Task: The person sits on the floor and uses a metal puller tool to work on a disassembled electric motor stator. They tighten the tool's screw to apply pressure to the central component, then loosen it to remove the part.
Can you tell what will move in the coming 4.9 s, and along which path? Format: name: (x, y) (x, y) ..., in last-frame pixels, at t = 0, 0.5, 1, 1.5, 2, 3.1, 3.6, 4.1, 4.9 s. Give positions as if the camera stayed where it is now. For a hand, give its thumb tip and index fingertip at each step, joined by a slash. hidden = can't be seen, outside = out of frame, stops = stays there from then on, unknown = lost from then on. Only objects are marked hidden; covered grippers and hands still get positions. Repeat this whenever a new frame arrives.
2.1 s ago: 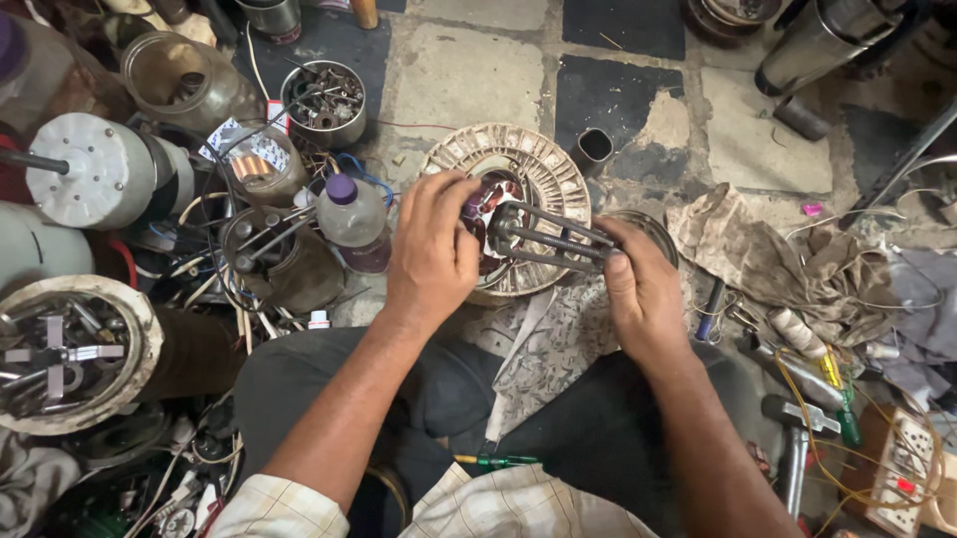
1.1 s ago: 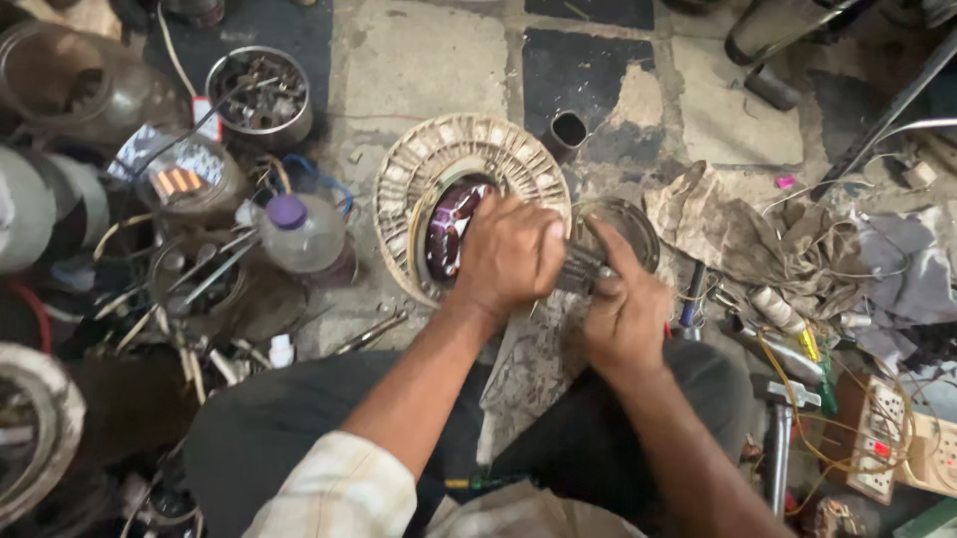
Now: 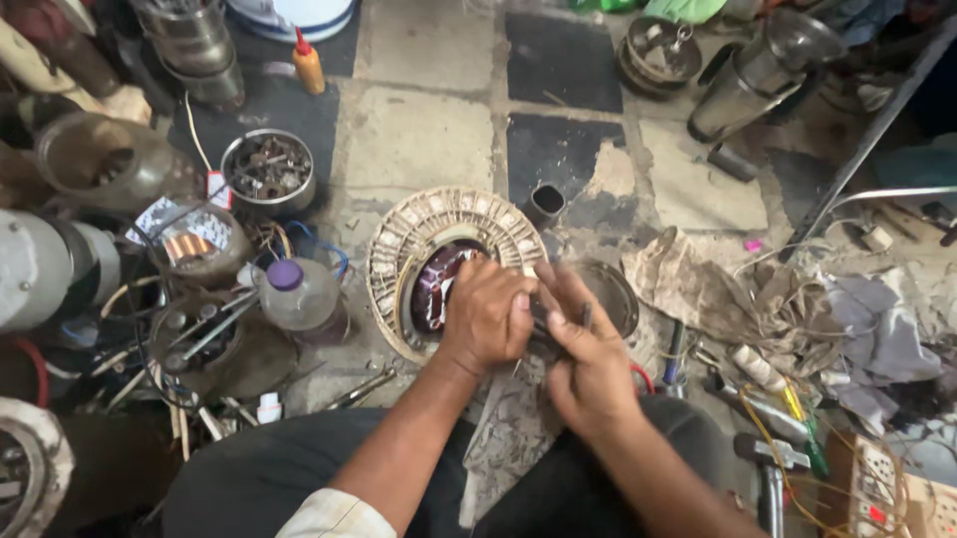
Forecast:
metal bearing puller: (543, 321) (543, 338) (527, 334) (528, 366) (547, 348) (555, 329) (618, 329) (617, 330) (580, 321)
motor stator with brass-colored housing: (446, 287) (442, 291) (457, 295) (438, 312) (444, 309) (437, 308) (505, 304) (505, 304) (508, 294)
left hand: (522, 301)/(528, 292) (505, 288)/(520, 259) (462, 310)/(486, 286) (523, 307)/(523, 311) (528, 314)/(534, 307) (533, 298)/(534, 294) (609, 307)/(590, 315) (610, 307)/(588, 314) (464, 315)/(446, 286)
right hand: (549, 325)/(553, 270) (597, 368)/(605, 303) (598, 375)/(578, 331) (523, 391)/(511, 330) (529, 366)/(547, 309) (550, 330)/(570, 283) (634, 321)/(620, 310) (630, 322)/(620, 310) (619, 319)/(616, 314)

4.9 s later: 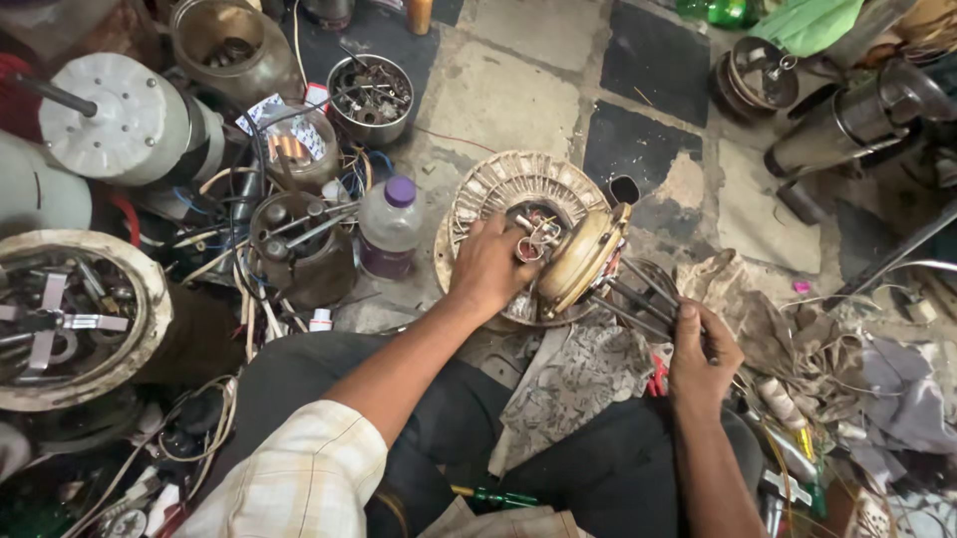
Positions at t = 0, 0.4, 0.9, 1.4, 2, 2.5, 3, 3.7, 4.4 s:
metal bearing puller: (646, 303) (646, 300) (653, 303) (651, 303) (648, 303) (624, 293) (638, 298) (640, 302) (625, 288)
motor stator with brass-colored housing: (583, 260) (589, 252) (593, 256) (588, 259) (585, 258) (549, 256) (542, 248) (559, 248) (561, 254)
left hand: (537, 269)/(525, 237) (525, 264)/(523, 224) (522, 264)/(522, 225) (540, 236)/(541, 240) (516, 236)/(521, 210) (478, 246)/(481, 210) (608, 311)/(639, 242) (631, 289)/(633, 265) (582, 296)/(621, 214)
right hand: (689, 309)/(684, 305) (691, 311)/(683, 303) (693, 312)/(684, 310) (692, 311)/(683, 307) (688, 314)/(683, 306) (665, 295)/(671, 282) (662, 291)/(663, 275) (657, 289)/(675, 256) (666, 279)/(664, 273)

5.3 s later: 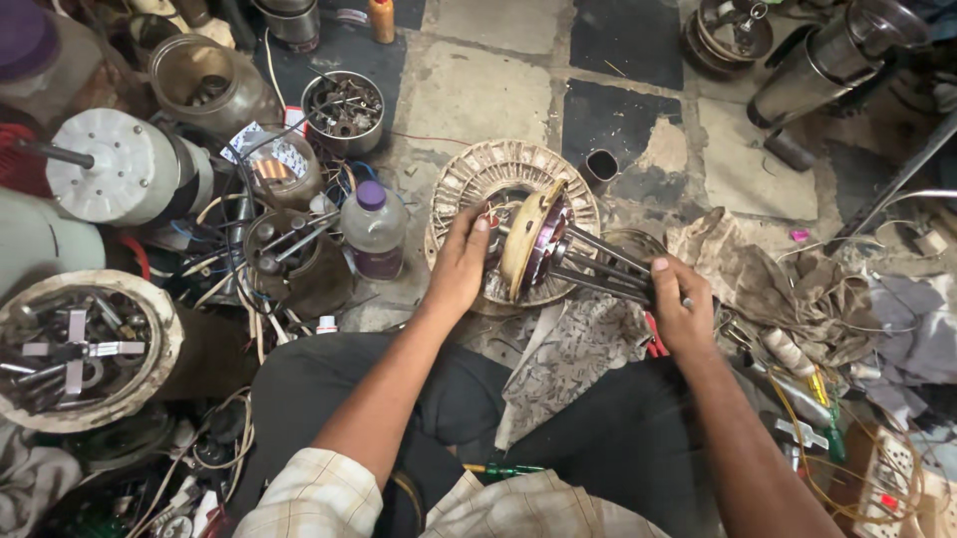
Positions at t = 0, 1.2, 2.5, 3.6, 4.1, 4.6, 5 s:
metal bearing puller: (610, 269) (605, 276) (596, 256) (590, 245) (591, 242) (602, 228) (598, 219)
motor stator with brass-colored housing: (535, 239) (534, 250) (528, 222) (519, 218) (514, 212) (525, 201) (524, 199)
left hand: (478, 224)/(480, 210) outside (572, 284)/(578, 223) (561, 272)/(560, 211) (562, 267)/(560, 209) (568, 254)/(563, 193) (572, 241)/(572, 181)
right hand: (658, 262)/(648, 269) (655, 270)/(651, 279) (625, 255)/(632, 232) (634, 242)/(635, 207) (642, 216)/(635, 214) (662, 226)/(658, 202) (649, 195)/(644, 200)

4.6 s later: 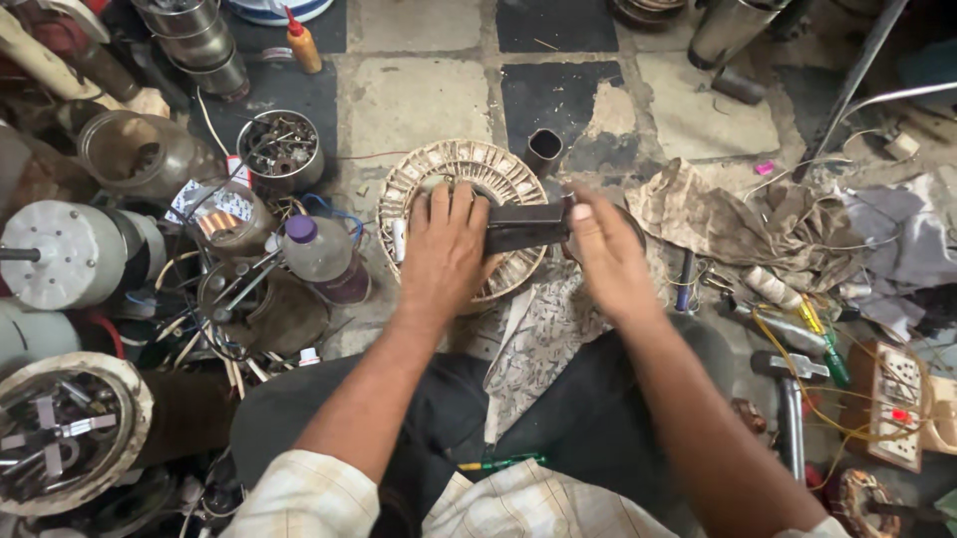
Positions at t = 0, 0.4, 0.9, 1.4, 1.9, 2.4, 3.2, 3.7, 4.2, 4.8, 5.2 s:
metal bearing puller: (523, 226) (518, 217) (519, 224) (522, 229) (528, 231) (530, 248) (540, 234) (585, 263) (618, 286) (624, 278) (613, 289)
motor stator with brass-colored housing: (449, 212) (452, 209) (453, 213) (448, 216) (451, 221) (434, 251) (451, 246) (440, 239) stops
left hand: (499, 258)/(478, 199) (503, 242)/(486, 184) (501, 251)/(489, 189) (498, 252)/(484, 197) (501, 262)/(482, 204) (492, 277)/(478, 224) (507, 243)/(499, 202) (570, 375)/(556, 308) outside outside outside
right hand: (576, 214)/(572, 189) (556, 185)/(557, 190) (557, 222)/(588, 185) (570, 224)/(575, 202) (603, 251)/(586, 246) (611, 237)/(610, 223) (588, 264)/(574, 246) (599, 231)/(582, 231) (612, 248)/(598, 255) (628, 245)/(607, 256) (617, 251)/(601, 267)

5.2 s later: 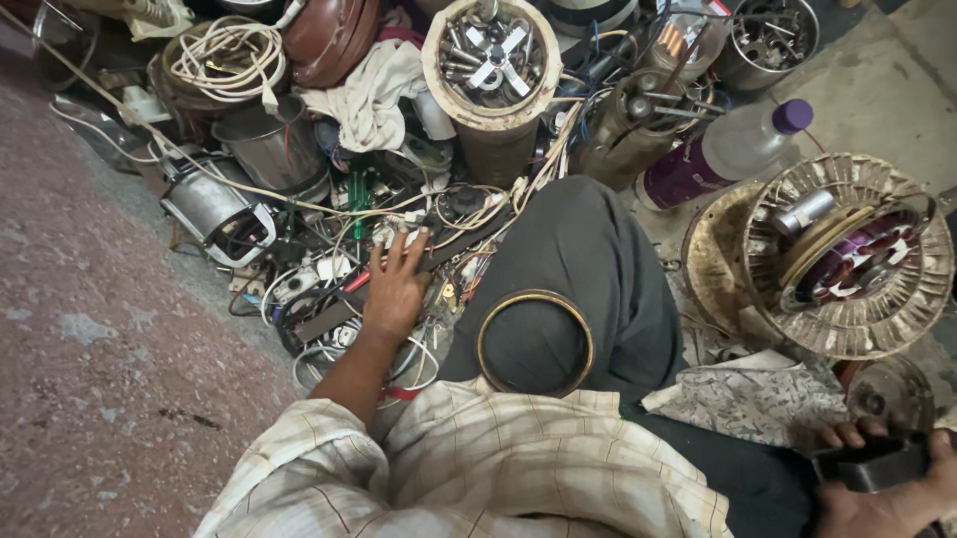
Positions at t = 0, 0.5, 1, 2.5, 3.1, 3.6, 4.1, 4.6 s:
metal bearing puller: (876, 462) (870, 456) (840, 455) (949, 417) (938, 401) outside outside outside
left hand: (423, 286)/(426, 280) (424, 284)/(422, 280) (394, 220)/(388, 205) (859, 349)/(844, 354) (871, 335)/(860, 347) (931, 312)/(933, 295) (927, 317)/(932, 305) (927, 323)/(900, 310)
right hand: (941, 449)/(895, 437) (935, 438)/(887, 429) (910, 427)/(870, 418) outside outside outside outside outside

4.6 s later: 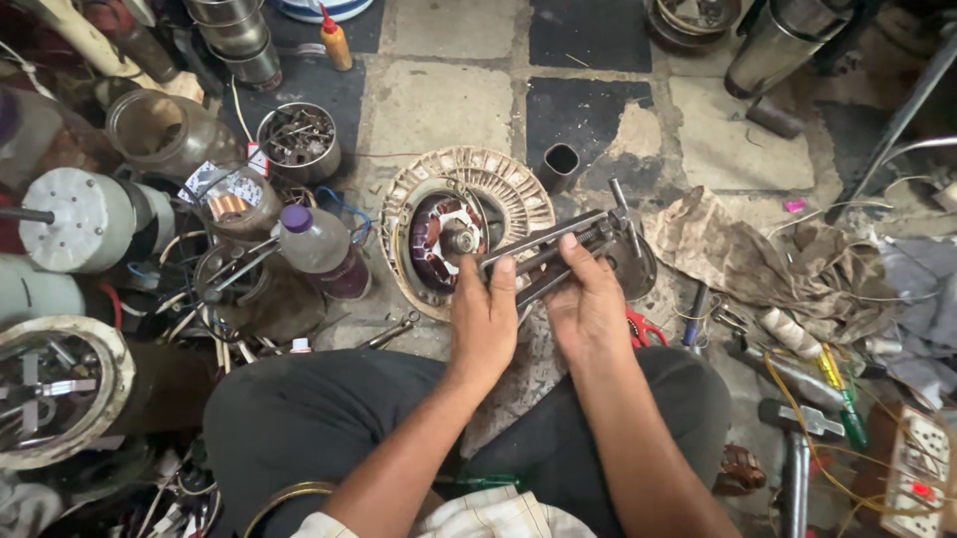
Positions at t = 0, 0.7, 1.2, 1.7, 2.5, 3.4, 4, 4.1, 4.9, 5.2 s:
metal bearing puller: (547, 257) (513, 267) (526, 269) (565, 259) (612, 250) (611, 246) (608, 249) (605, 251) (601, 254) (594, 259)
motor stator with brass-colored housing: (447, 238) (447, 238) (447, 238) (447, 238) (452, 245) (476, 247) stops
left hand: (501, 266)/(493, 263) (447, 259)/(468, 260) (464, 260)/(478, 263) (436, 254)/(442, 240) (434, 213)/(426, 218) (486, 257)/(487, 238) (497, 267)/(492, 248) (496, 266)/(493, 251) (489, 268)/(482, 253) (486, 266)/(479, 254)
right hand: (572, 241)/(569, 235) (635, 268)/(623, 263) (591, 295)/(578, 263) (585, 268)/(582, 258) (627, 257)/(627, 255) (630, 255)/(628, 251) (625, 256)/(626, 252) (623, 257)/(624, 253) (619, 258)/(622, 252) (611, 258)/(613, 252)

